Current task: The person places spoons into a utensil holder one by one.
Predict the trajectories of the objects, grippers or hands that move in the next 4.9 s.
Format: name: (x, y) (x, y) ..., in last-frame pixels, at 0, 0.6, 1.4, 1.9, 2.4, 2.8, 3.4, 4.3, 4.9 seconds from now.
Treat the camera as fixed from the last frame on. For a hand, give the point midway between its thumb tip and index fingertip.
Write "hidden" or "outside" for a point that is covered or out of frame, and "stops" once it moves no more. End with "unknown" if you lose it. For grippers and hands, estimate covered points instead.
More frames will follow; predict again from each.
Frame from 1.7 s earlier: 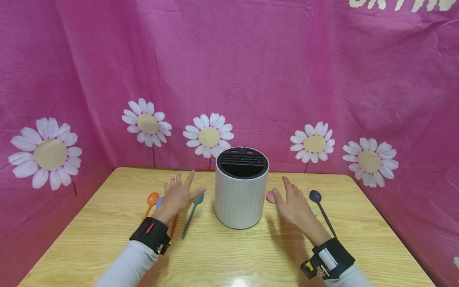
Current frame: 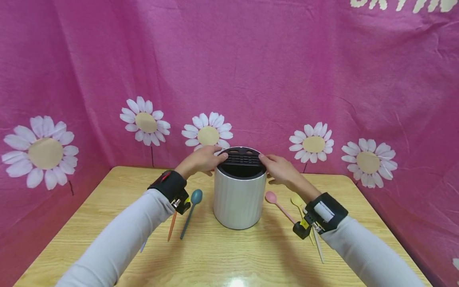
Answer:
left hand: (229, 153) (228, 160) stops
right hand: (262, 157) (261, 161) (260, 161) (261, 162) (260, 161) (260, 161) (261, 161) (266, 156) (298, 167)

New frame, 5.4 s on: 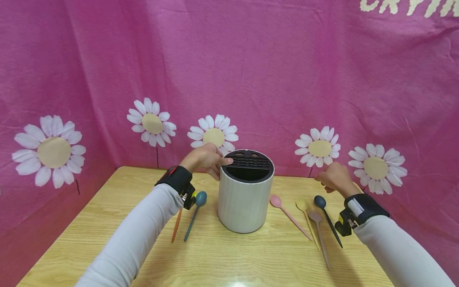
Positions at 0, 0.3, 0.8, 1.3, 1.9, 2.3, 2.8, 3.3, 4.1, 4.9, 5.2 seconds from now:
dark navy spoon: (328, 220) (328, 220) (328, 220) (328, 220) (328, 220) (329, 219) (330, 220) hidden hidden (318, 200) (309, 196)
right hand: (318, 180) (323, 189) (328, 201) (325, 210) stops

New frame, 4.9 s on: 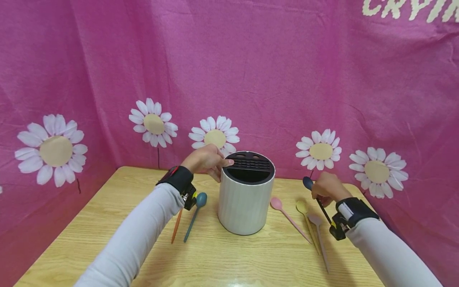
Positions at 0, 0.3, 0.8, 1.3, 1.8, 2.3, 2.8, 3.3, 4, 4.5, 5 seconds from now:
dark navy spoon: (319, 203) (310, 198) (296, 189) (291, 176) (290, 164) (287, 153) (281, 136) (272, 141) (262, 153) (258, 158) (254, 158)
right hand: (315, 195) (305, 188) (292, 180) (288, 168) (289, 157) (287, 147) (282, 131) (273, 137) (264, 152) (259, 161) (255, 164)

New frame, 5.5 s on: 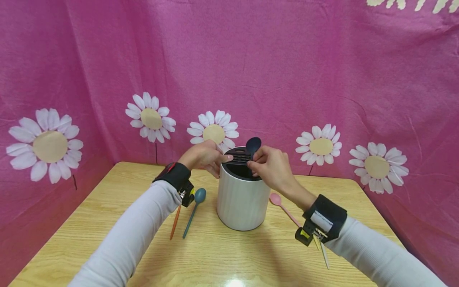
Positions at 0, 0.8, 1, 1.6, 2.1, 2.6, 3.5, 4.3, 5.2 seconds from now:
dark navy spoon: (252, 156) (250, 157) (250, 156) (250, 157) (247, 167) (244, 170) stops
right hand: (253, 162) (252, 163) (252, 163) (252, 163) (252, 162) (252, 162) (256, 156) (274, 146) (287, 160)

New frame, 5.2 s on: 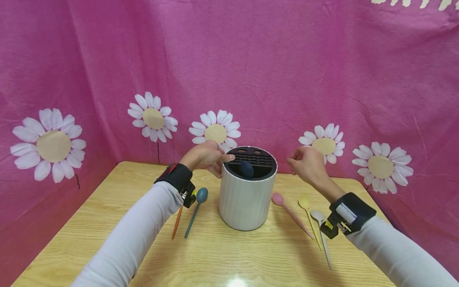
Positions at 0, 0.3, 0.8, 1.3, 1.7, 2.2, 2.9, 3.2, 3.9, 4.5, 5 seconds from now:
right hand: (289, 160) (293, 168) (300, 182) (304, 194) (311, 207) (319, 218) (320, 222) stops

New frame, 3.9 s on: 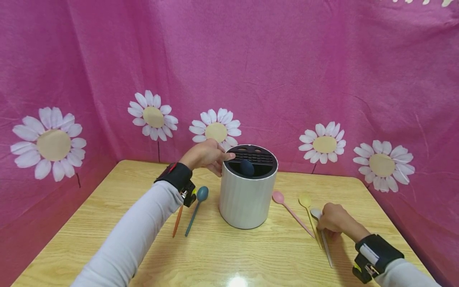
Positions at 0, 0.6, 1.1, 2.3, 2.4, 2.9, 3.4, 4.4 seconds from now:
white spoon: (323, 237) (325, 237) (326, 235) (325, 225) (325, 224) (326, 221) (326, 211) (320, 182)
right hand: (321, 223) (322, 223) (322, 222) (320, 211) (320, 211) (321, 208) (321, 198) (315, 171)

